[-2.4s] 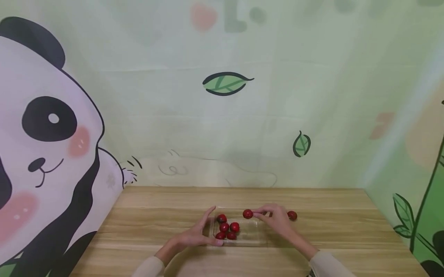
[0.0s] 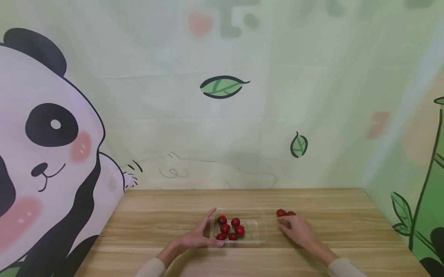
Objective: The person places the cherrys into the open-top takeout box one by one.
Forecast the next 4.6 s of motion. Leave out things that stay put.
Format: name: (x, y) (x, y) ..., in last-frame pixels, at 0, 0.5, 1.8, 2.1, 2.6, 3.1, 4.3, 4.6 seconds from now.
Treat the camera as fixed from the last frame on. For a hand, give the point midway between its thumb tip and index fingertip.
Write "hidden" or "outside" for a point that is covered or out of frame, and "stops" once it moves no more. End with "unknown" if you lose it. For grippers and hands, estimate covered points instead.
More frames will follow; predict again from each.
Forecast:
red cherry: (291, 215) (291, 215) (289, 215) (291, 215) (282, 211) (258, 219) (244, 237) (247, 236)
right hand: (271, 217) (281, 220) (286, 211) (288, 210) (281, 207) (259, 213) (246, 228) (253, 219)

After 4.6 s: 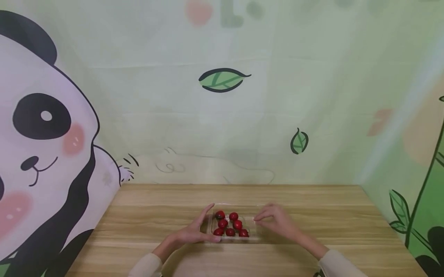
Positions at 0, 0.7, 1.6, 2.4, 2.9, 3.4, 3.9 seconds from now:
red cherry: (278, 212) (278, 212) (278, 215) (262, 204) (247, 211) (243, 216) (243, 218)
right hand: (251, 215) (275, 202) (276, 211) (262, 201) (247, 207) (244, 209) (245, 212)

